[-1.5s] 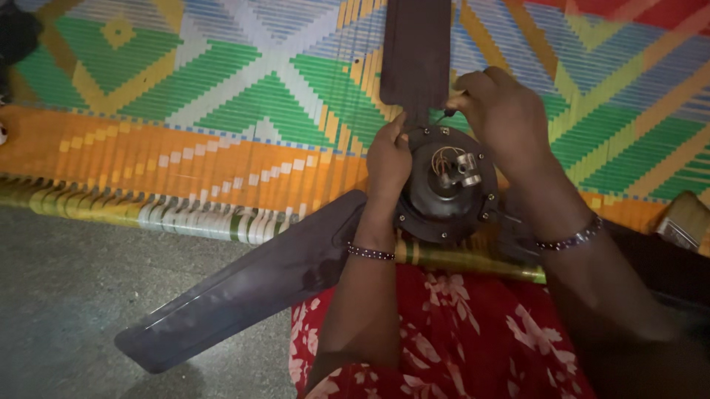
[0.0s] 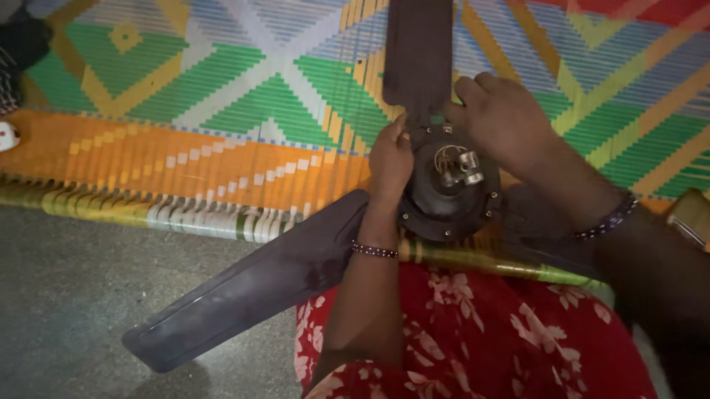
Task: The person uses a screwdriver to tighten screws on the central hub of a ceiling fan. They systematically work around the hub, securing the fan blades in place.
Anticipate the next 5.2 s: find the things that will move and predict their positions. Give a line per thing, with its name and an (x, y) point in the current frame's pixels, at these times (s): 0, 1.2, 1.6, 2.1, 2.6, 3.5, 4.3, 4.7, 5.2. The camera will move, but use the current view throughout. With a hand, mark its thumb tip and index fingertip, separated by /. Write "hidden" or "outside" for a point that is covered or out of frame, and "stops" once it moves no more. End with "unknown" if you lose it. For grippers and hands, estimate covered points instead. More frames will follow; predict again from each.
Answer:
black-handled screwdriver: (446, 117) hidden (492, 116) (584, 209) (576, 201) (582, 171) (557, 172) (551, 175) (548, 176)
dark brown fan blade: (593, 253) (593, 253) (593, 253) (593, 253) (593, 253) outside outside outside outside
left hand: (404, 134)/(403, 113) (401, 138)/(398, 111) (404, 135)/(402, 109) (407, 141)/(406, 121) (507, 197)/(510, 180) (515, 207)/(518, 199) (516, 207)/(530, 193) (527, 209)/(527, 201) (529, 202)/(530, 193)
right hand: (461, 130)/(452, 110) (454, 94)/(469, 96) (492, 123)/(501, 115) (593, 224)/(586, 214) (582, 214)/(581, 205) (578, 186)/(589, 179) (560, 185)/(567, 179) (551, 188)/(561, 180) (549, 189)/(556, 179)

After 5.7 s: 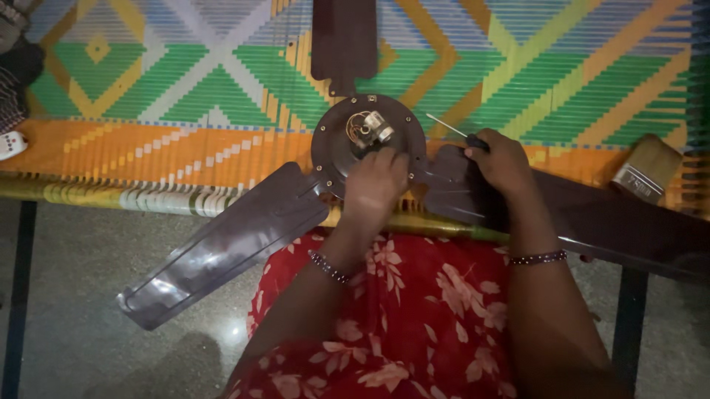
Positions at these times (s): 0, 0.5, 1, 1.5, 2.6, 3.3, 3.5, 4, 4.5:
left hand: (395, 175)/(398, 164) (389, 188)/(387, 179) (385, 190)/(393, 176) (391, 187)/(400, 169) (406, 193)/(405, 169) (419, 189)/(406, 165) (411, 184)/(418, 165) (400, 183)/(416, 172) (400, 188)/(410, 171)

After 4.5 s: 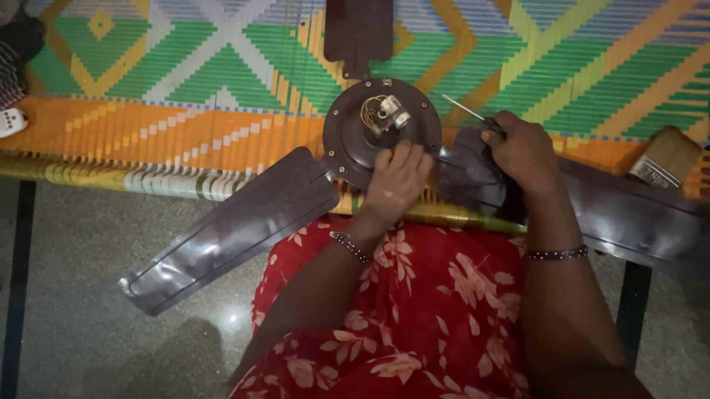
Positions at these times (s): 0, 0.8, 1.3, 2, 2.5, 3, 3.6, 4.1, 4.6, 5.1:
black-handled screwdriver: (483, 120) (475, 120) (476, 121) (477, 122) (478, 119) (486, 116) (488, 95) (516, 91) (492, 146) (469, 156)
dark brown fan blade: (588, 203) (600, 194) (605, 195) (604, 198) (607, 195) (615, 173) (615, 98) (624, 96) (642, 100) (642, 100)
left hand: (410, 176)/(421, 159) (427, 173)/(430, 145) (430, 169)/(428, 156) (411, 176)/(436, 155) (413, 180)/(429, 161) (418, 169)/(421, 155) (423, 177)/(429, 156) (417, 175)/(427, 157) (432, 170)/(435, 157) (429, 170)/(430, 157)
right hand: (483, 134)/(495, 126) (477, 131)/(487, 124) (477, 134)/(486, 126) (479, 136)/(489, 130) (480, 132)/(491, 125) (489, 129)/(497, 122) (495, 105)/(501, 91) (520, 104)/(524, 88) (515, 150)/(503, 134) (482, 166)/(460, 151)

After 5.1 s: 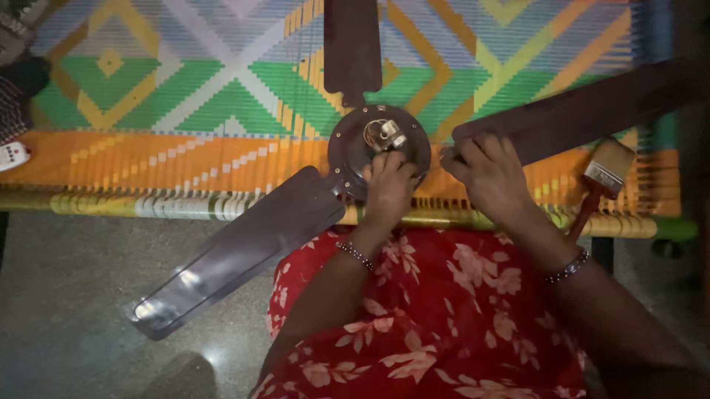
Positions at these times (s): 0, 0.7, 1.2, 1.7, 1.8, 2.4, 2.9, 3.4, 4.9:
black-handled screwdriver: (453, 161) (438, 167) (434, 168) (431, 170) (434, 169) (431, 170) (426, 166) (428, 170) (439, 162)
right hand: (463, 168)/(446, 158) (460, 172)/(442, 161) (451, 177)/(438, 168) (445, 175)/(442, 169) (450, 174)/(452, 171) (436, 171)/(438, 162) (423, 169)/(434, 156) (424, 178)/(438, 157) (435, 163)/(436, 140)

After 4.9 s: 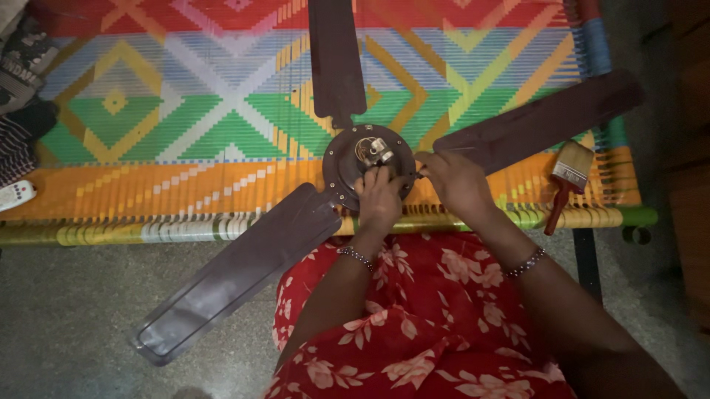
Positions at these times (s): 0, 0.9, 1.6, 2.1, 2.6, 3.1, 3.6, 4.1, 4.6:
left hand: (392, 193)/(404, 180) (401, 190)/(404, 179) (374, 186)/(380, 179) (367, 204)/(374, 189) (384, 209)/(392, 193) stops
right hand: (419, 172)/(418, 152) (410, 172)/(420, 158) (421, 169)/(429, 155) (426, 176)/(433, 163) (431, 172)/(433, 156) (432, 164)/(428, 149) (420, 169)/(420, 152) stops

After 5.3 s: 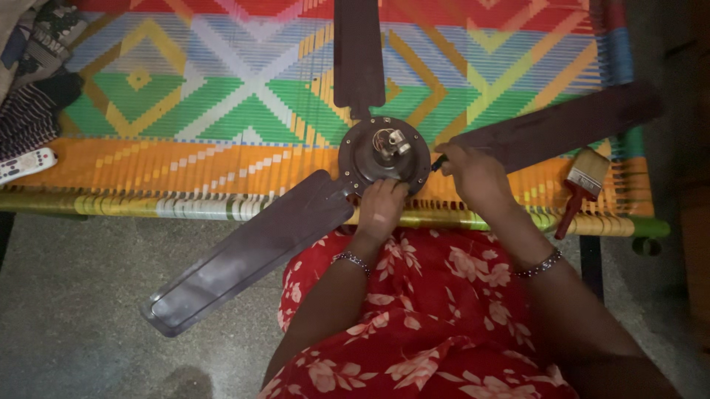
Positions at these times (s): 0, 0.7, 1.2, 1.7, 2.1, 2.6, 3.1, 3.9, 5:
black-handled screwdriver: (439, 162) (440, 162) (440, 165) (440, 167) (444, 171) (453, 170) (527, 181) (523, 174) (459, 158)
left hand: (402, 196)/(404, 186) (401, 195)/(405, 184) (400, 195)/(405, 184) (401, 198)/(407, 187) (399, 196)/(402, 187) (415, 177)/(420, 171) (421, 171)/(428, 166) (422, 172)/(430, 166) (425, 170)/(432, 148)
right hand: (439, 166)/(441, 152) (441, 165)/(443, 153) (436, 166)/(445, 155) (436, 168)/(455, 161) (449, 178)/(445, 168) (452, 168)/(457, 161) (534, 185)/(533, 178) (528, 179)/(531, 163) (471, 165)/(462, 152)

